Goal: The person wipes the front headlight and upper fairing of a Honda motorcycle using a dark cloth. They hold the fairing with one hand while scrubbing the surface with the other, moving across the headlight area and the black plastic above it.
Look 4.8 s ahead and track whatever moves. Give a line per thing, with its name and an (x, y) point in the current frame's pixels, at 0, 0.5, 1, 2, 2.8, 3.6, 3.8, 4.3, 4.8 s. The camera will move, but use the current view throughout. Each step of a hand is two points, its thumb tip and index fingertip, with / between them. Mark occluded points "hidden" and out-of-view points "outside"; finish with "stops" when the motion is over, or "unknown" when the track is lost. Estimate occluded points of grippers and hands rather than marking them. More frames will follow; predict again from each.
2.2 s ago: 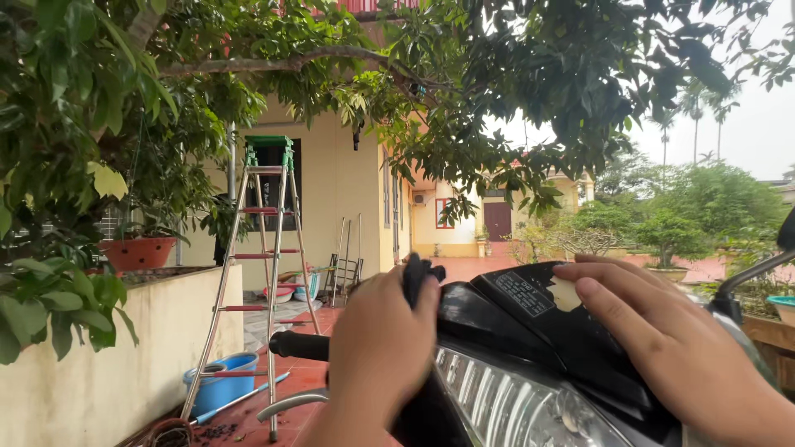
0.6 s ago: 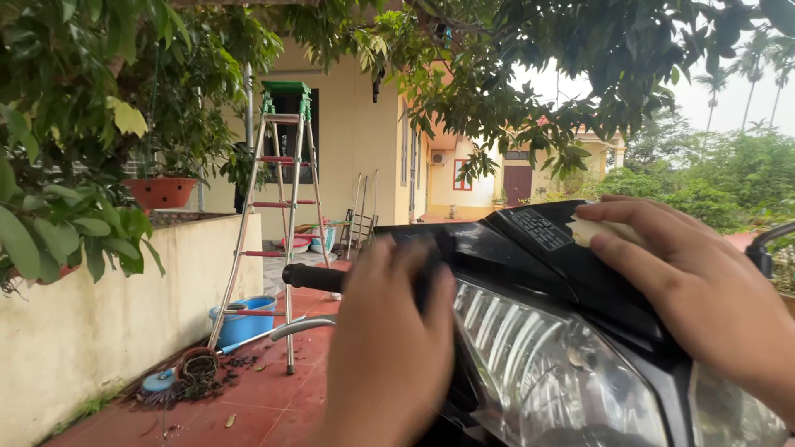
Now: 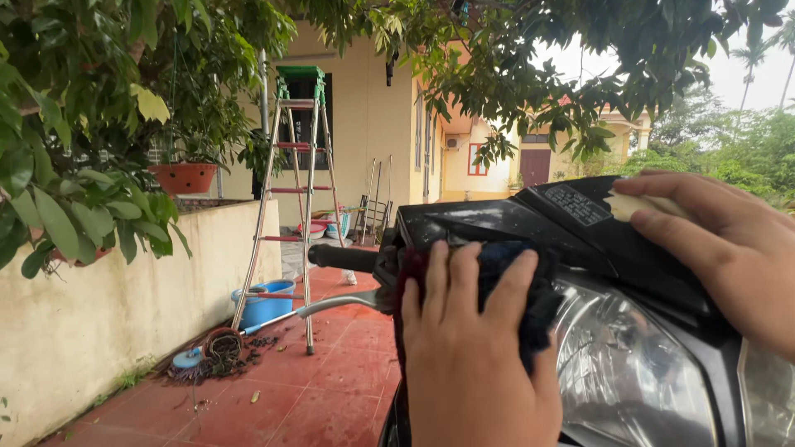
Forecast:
dark cleaning cloth: (497, 292) (522, 272) (499, 292) (454, 355) (509, 315) (439, 181) (465, 241) (480, 257) (474, 253)
left hand: (534, 315)/(525, 252) (601, 310)/(587, 237) (550, 303)/(526, 256) (471, 328)/(442, 355) (546, 330)/(471, 283) (460, 185)/(446, 209) (483, 250)/(471, 225) (500, 273)/(487, 233) (489, 266)/(471, 231)
right hand: (644, 219)/(620, 196) (637, 220)/(611, 198) (638, 216)/(613, 195) (652, 214)/(621, 198) (657, 218)/(624, 203) (655, 220)/(621, 205) (656, 220)/(622, 204) (663, 215)/(626, 202) (663, 220)/(623, 203)

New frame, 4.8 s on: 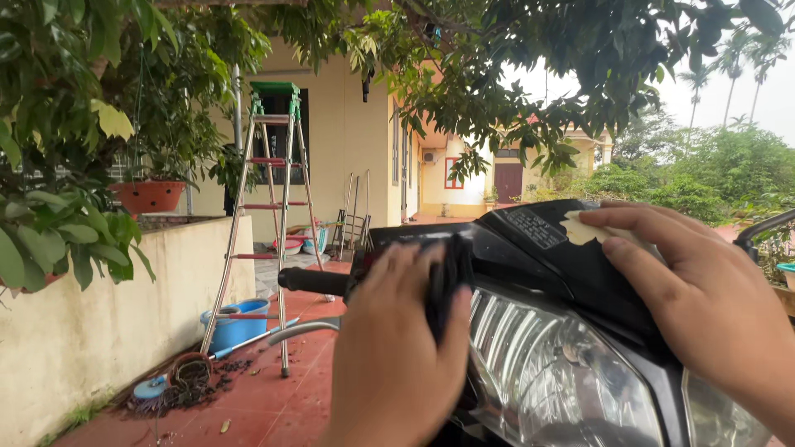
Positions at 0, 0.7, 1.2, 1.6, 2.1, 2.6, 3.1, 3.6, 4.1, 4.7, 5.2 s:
dark cleaning cloth: (445, 279) (369, 215) (402, 213) (435, 233) (425, 230) (386, 218) (394, 250) (390, 266) (348, 246) (367, 350) (402, 391)
left hand: (460, 293)/(441, 257) (393, 221)/(389, 242) (427, 222)/(403, 233) (448, 245)/(433, 243) (439, 258)/(443, 231) (413, 231)/(399, 243) (429, 262)/(389, 258) (422, 281)/(385, 286) (371, 249)/(361, 266) (384, 334)/(368, 352) (397, 370)/(431, 407)

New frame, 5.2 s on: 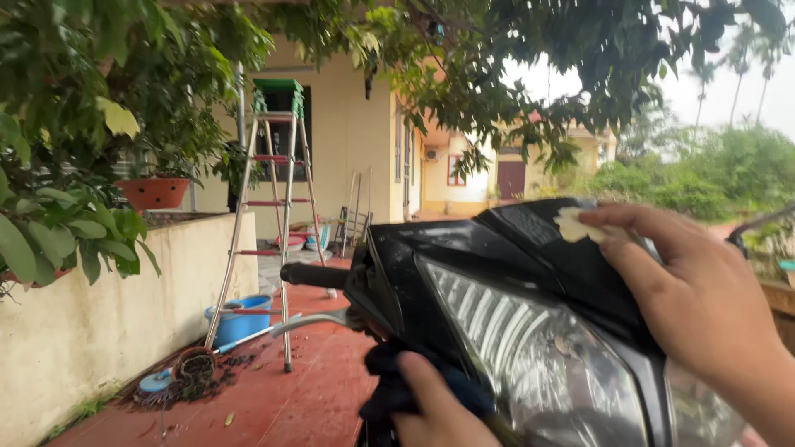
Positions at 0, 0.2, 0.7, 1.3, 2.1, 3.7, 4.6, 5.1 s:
dark cleaning cloth: (397, 382) (352, 342) (373, 420) (380, 393) hidden (345, 279) (382, 269) (411, 261)
left hand: (393, 362)/(425, 399) (349, 334)/(380, 378) (453, 419)/(427, 385) (432, 444)/(420, 410) unknown
right hand: (612, 246)/(584, 230) (612, 246)/(584, 229) (610, 247)/(583, 234) (604, 251)/(580, 237) (601, 251)/(577, 236) (608, 266)/(581, 237) (617, 272)/(587, 245) (622, 260)/(585, 235)

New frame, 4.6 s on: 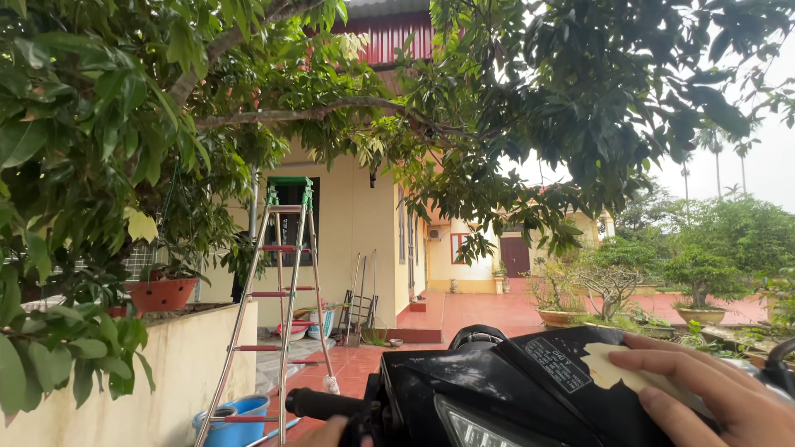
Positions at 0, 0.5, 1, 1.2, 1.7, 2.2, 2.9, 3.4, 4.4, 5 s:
dark cleaning cloth: (411, 388) (443, 384) (419, 357) (442, 364) (418, 365) (399, 373) outside outside outside hidden

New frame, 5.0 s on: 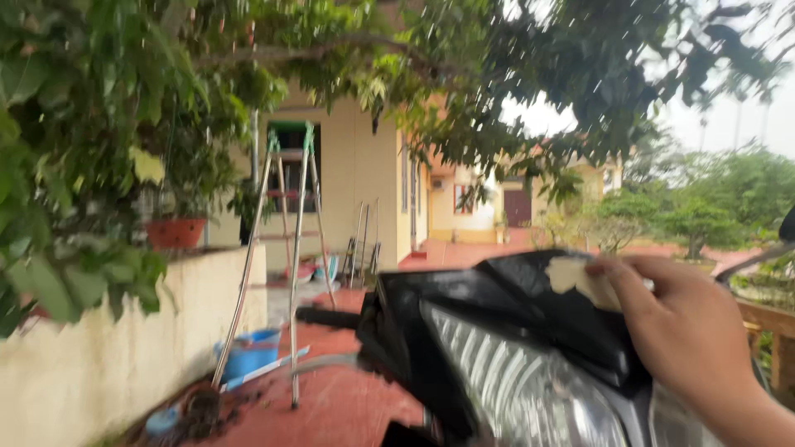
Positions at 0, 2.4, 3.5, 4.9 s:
dark cleaning cloth: hidden (305, 318) (420, 274) (379, 324)
left hand: (418, 336)/(410, 365) (362, 339)/(286, 317) (456, 277)/(422, 303) (410, 325)/(369, 320)
right hand: (614, 270)/(594, 286) (559, 247)/(532, 250) (574, 297)/(548, 299) (561, 303)/(554, 303)

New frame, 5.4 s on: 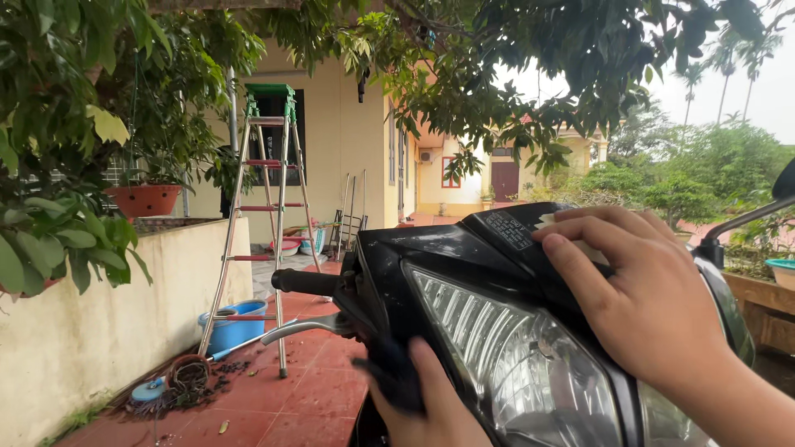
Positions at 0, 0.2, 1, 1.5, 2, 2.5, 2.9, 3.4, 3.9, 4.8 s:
dark cleaning cloth: (395, 370) (368, 356) (462, 379) (442, 280) (451, 258) (463, 316) (429, 288) (442, 323) (409, 329) (461, 265)
left hand: (411, 350)/(381, 365) (333, 322)/(378, 322) (513, 381)/(418, 344) (486, 277)/(432, 245) (497, 263)/(452, 237) (521, 349)/(478, 270) (468, 287)/(433, 255) (483, 329)/(416, 267) (438, 337)/(384, 271) (556, 273)/(485, 235)
right hand: (556, 244)/(544, 252) (556, 247)/(545, 254) (558, 246)/(546, 252) (560, 250)/(547, 254) (561, 252)/(549, 255) (561, 246)/(552, 255) (568, 241)/(546, 251) (559, 243)/(543, 254) (560, 242)/(544, 252) (603, 226)/(561, 237)

